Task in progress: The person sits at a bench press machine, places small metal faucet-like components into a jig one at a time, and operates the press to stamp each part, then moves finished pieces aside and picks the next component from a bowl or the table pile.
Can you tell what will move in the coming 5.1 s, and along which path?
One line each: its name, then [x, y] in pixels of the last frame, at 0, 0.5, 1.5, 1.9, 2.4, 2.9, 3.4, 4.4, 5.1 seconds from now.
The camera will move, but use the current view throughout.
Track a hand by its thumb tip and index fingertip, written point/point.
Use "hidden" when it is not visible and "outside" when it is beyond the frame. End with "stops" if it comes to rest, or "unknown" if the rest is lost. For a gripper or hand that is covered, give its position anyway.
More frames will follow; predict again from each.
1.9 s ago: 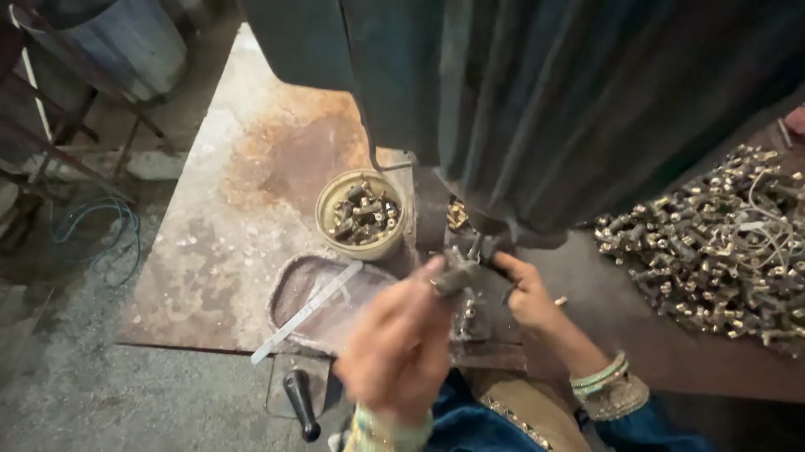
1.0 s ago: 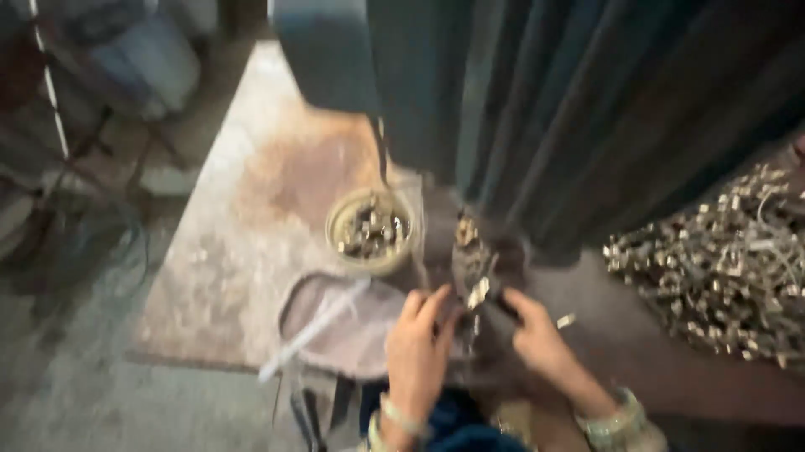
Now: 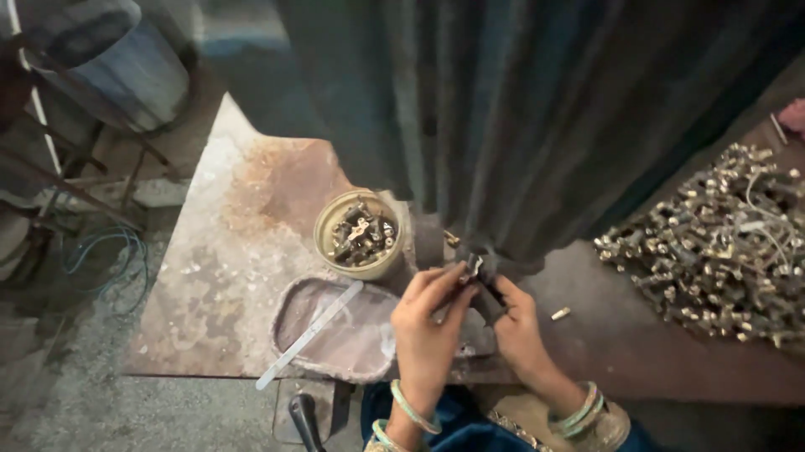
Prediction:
black-handled gripping tool: [488, 289] [498, 295] [479, 273] [475, 274] [491, 262] [488, 264] [495, 279] [483, 283] [487, 281]
brass valve body: [475, 269] [509, 266] [558, 263] [533, 273] [536, 280] [524, 281] [493, 285] [408, 276] [447, 288]
brass valve body: hidden hidden [501, 379] [472, 358] [495, 327] [480, 321] [468, 316] stops
left hand: [470, 289]/[460, 263] [609, 286]/[624, 251] [525, 386]/[522, 365] [484, 361]/[490, 346] [498, 356]/[511, 328] [474, 336]/[480, 310] [503, 386]/[503, 374] [422, 363]/[422, 353] [457, 354]/[450, 338]
right hand: [481, 295]/[473, 276] [495, 297]/[485, 286] [500, 292]/[485, 252] [495, 291]/[475, 254] [490, 280]/[461, 261] [488, 280]/[462, 258] [497, 302]/[476, 261] [485, 293]/[464, 263] [489, 292]/[469, 264]

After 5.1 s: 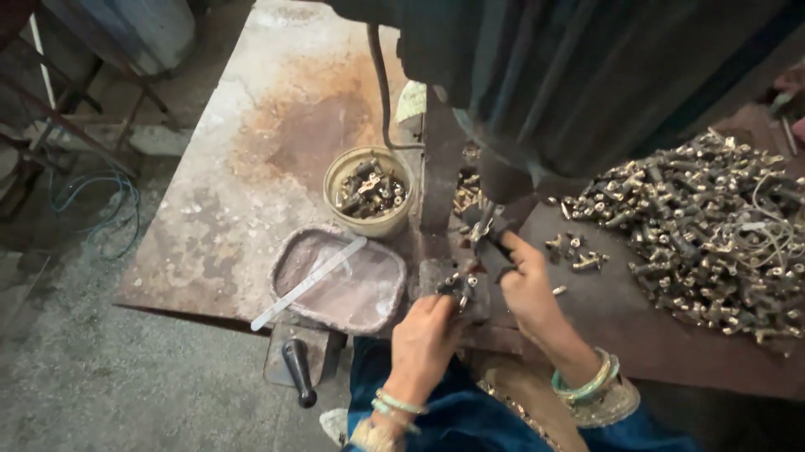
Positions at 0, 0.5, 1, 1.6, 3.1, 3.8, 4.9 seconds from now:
black-handled gripping tool: [493, 252] [496, 249] [491, 250] [488, 253] [494, 265] [491, 261] [502, 238]
brass valve body: [465, 293] [465, 293] [465, 293] [465, 293] [476, 246] [453, 258] [466, 233]
brass valve body: [587, 261] [587, 261] [587, 261] [587, 261] [587, 261] hidden [482, 272]
left hand: [457, 320]/[452, 305] [448, 297]/[447, 271] [434, 318]/[428, 295] [438, 268]/[448, 241] [479, 260]/[466, 233] [596, 263]/[609, 249] [496, 303]/[503, 284]
right hand: [494, 264]/[477, 234] [487, 257]/[475, 235] [495, 271]/[475, 236] [500, 278]/[487, 247] [481, 277]/[473, 246] [492, 273]/[475, 246] [497, 245]/[474, 227]

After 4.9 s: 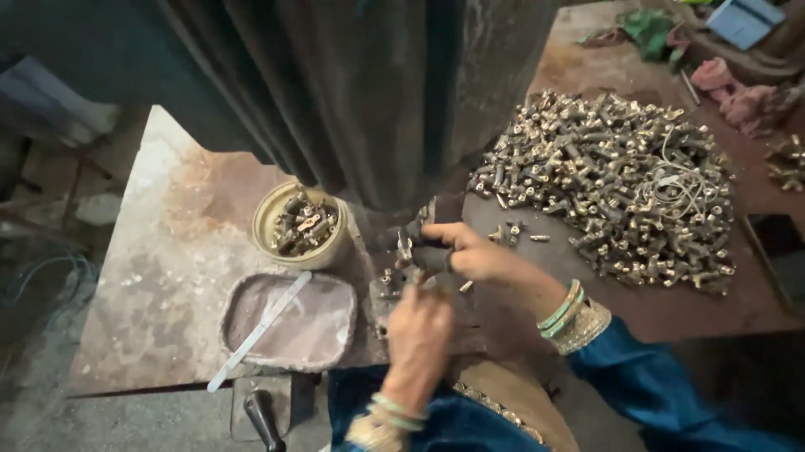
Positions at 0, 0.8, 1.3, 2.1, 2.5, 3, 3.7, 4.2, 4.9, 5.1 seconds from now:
black-handled gripping tool: [428, 250] [424, 270] [436, 261] [426, 265] [428, 267] [427, 270] [436, 267] [440, 295] [432, 294] [435, 273]
brass valve body: [404, 247] [397, 252] [407, 244] [397, 246] [403, 248] [403, 252] [408, 251] [412, 278] hidden hidden
brass valve body: [425, 282] [413, 310] [413, 310] [413, 310] [413, 310] [413, 310] [413, 310] [413, 310] [407, 297] [414, 256]
left hand: [441, 311]/[444, 292] [452, 418]/[461, 409] [315, 359]/[322, 340] [386, 346]/[380, 340] [382, 329]/[370, 321] [385, 306]/[379, 298] [361, 291]/[326, 256] [386, 296]/[379, 271] [413, 303]/[401, 282] [412, 274]/[399, 252]
right hand: [423, 257]/[400, 244] [421, 272]/[403, 253] [438, 278]/[421, 245] [424, 270]/[403, 251] [420, 270]/[407, 255] [424, 271]/[404, 253] [440, 274]/[415, 252] [448, 309]/[421, 279] [448, 306]/[423, 273] [435, 288]/[415, 253]

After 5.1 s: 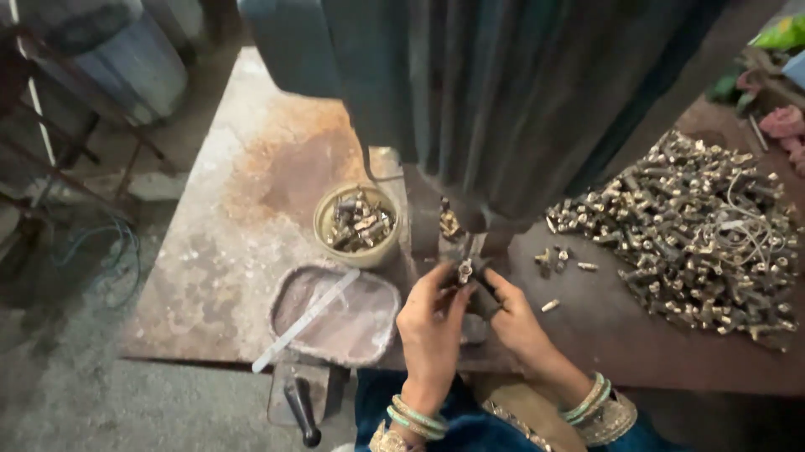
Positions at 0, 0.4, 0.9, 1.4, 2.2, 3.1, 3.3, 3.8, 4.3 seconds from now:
black-handled gripping tool: [483, 290] [488, 290] [475, 279] [495, 265] [490, 262] [483, 278] [484, 280] [474, 273] [474, 283]
brass valve body: [464, 271] [468, 271] [449, 269] [463, 263] [462, 256] [470, 256] [475, 256] [464, 253] [461, 262]
brass valve body: [543, 261] [543, 261] [552, 262] [521, 342] [474, 322] [452, 328] stops
left hand: [468, 289]/[458, 266] [452, 283]/[433, 261] [525, 266]/[505, 255] [508, 349]/[509, 330] [521, 317]/[519, 302] [351, 355]/[359, 336] [358, 355]/[364, 342] [397, 359]/[398, 350] [448, 353]/[442, 344]
right hand: [482, 305]/[466, 268] [495, 294]/[482, 272] [487, 300]/[476, 268] [481, 269]/[467, 270] [480, 273]/[461, 261] [482, 294]/[467, 259] [478, 287]/[461, 257] [486, 296]/[458, 263] [476, 293]/[451, 268]

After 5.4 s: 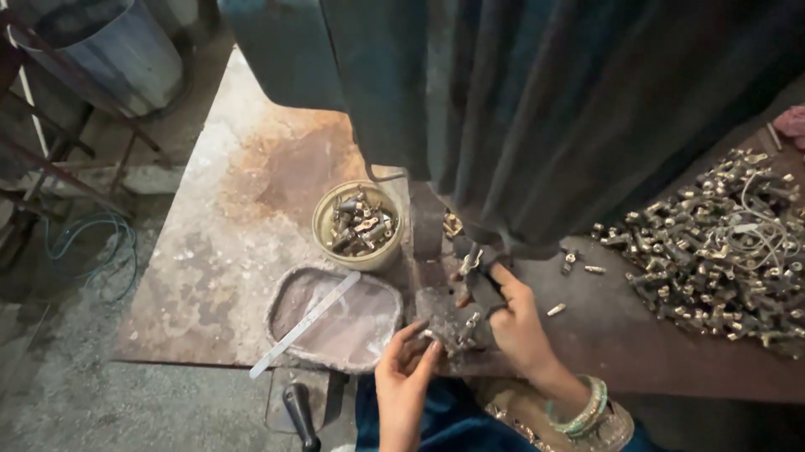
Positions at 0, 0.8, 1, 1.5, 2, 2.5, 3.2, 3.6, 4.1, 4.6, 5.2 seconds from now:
black-handled gripping tool: [483, 284] [495, 311] [487, 309] [487, 290] [490, 279] [477, 269] [498, 263] [485, 272] [490, 283] [493, 285] [483, 286]
brass valve body: [469, 262] [471, 300] [414, 272] hidden hidden hidden hidden hidden hidden hidden hidden
brass valve body: [468, 329] [468, 329] [458, 310] [469, 277] [470, 264] [470, 252] [490, 260] [469, 268] stops
brass valve body: [569, 261] [569, 261] [569, 261] [569, 261] [569, 261] [536, 275] [471, 301] [461, 318] stops
left hand: [436, 345]/[426, 321] [452, 300]/[449, 281] [410, 289]/[405, 264] [471, 298]/[462, 270] [530, 348]/[527, 342] [547, 338]/[540, 335] [470, 345]/[471, 309] [510, 349]/[508, 322] [350, 363]/[359, 344] [365, 355]/[366, 344] [452, 351]/[443, 342]
right hand: [488, 297]/[462, 268] [496, 332]/[486, 301] [526, 346]/[498, 316] [477, 299]/[467, 274] [506, 285]/[501, 257] [491, 287]/[477, 251] [496, 275]/[467, 255] [490, 288]/[465, 269] [493, 300]/[475, 268] [496, 303]/[474, 273] [489, 299]/[465, 268]

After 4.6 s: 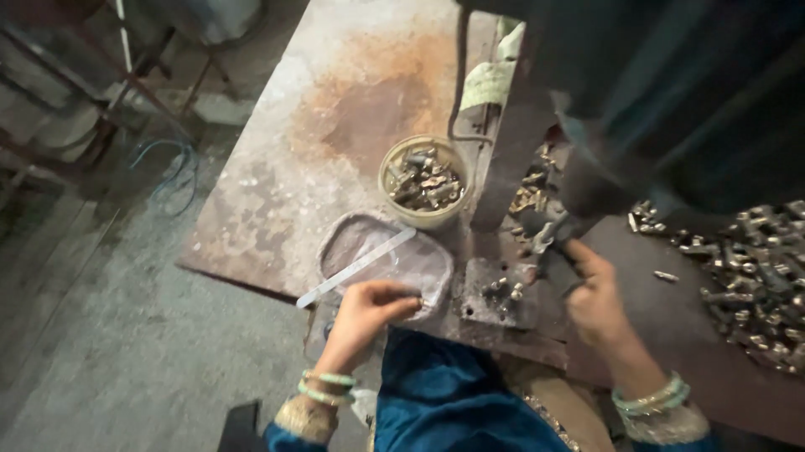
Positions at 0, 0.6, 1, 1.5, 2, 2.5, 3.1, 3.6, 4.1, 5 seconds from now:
black-handled gripping tool: [558, 265] [547, 263] [547, 265] [546, 262] [552, 256] [540, 276] [538, 288] [525, 287] [547, 272] [551, 261]
brass valve body: [543, 239] [536, 237] [530, 245] [529, 238] [539, 233] [535, 250] [519, 271] [455, 202] hidden hidden
brass valve body: [513, 295] [513, 295] [513, 295] [513, 295] [513, 295] [513, 295] [513, 295] [496, 274] [539, 247] [536, 243]
left hand: [412, 308]/[414, 298] [504, 321]/[497, 311] [493, 305]/[496, 278] [475, 304]/[477, 284] [480, 317]/[472, 288] [520, 267]/[532, 246] [497, 279]/[520, 254] [456, 222]/[452, 196] [541, 262]/[534, 236] [732, 238]/[766, 179]
right hand: [557, 284]/[540, 248] [550, 278]/[531, 241] [539, 277]/[524, 251] [548, 277]/[528, 246] [548, 275]/[529, 247] [542, 282]/[530, 249] [547, 290]/[548, 259] [547, 333]/[523, 299] [537, 280]/[529, 251] [562, 280]/[548, 243]

